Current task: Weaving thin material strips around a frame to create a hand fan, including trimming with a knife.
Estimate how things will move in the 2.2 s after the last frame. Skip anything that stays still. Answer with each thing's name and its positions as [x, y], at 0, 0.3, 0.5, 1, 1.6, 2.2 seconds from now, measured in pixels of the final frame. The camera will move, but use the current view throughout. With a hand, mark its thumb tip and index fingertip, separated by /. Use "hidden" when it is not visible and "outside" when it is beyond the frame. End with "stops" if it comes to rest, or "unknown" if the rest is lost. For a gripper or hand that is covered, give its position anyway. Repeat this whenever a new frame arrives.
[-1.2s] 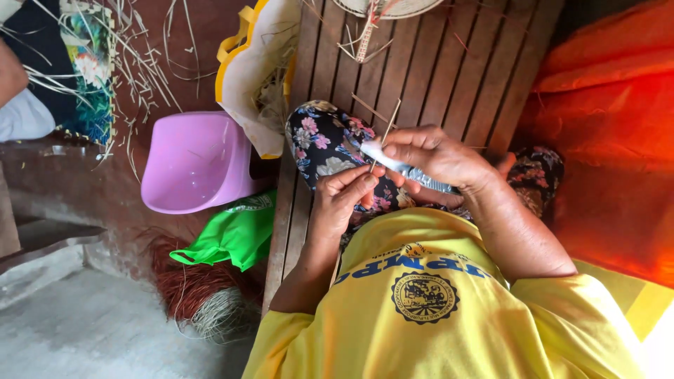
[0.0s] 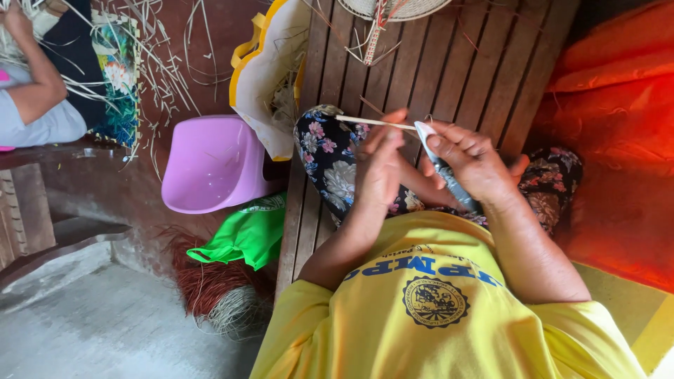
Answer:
thin bamboo stick: [377, 123] [406, 133] [415, 136] [430, 127] [401, 143] [330, 147]
small knife with blue patterned handle: [443, 167] [463, 139] [465, 136] [435, 182] [430, 168] [357, 180]
left hand: [387, 130]/[395, 120] [374, 151]/[373, 141] [390, 173]/[392, 163] [400, 175]/[398, 169] [386, 182]/[385, 177] [327, 184]/[328, 179]
right hand: [429, 146]/[418, 126] [458, 133]/[440, 116] [453, 119]/[438, 97] [419, 167]/[398, 152] [411, 150]/[392, 138] [330, 170]/[324, 177]

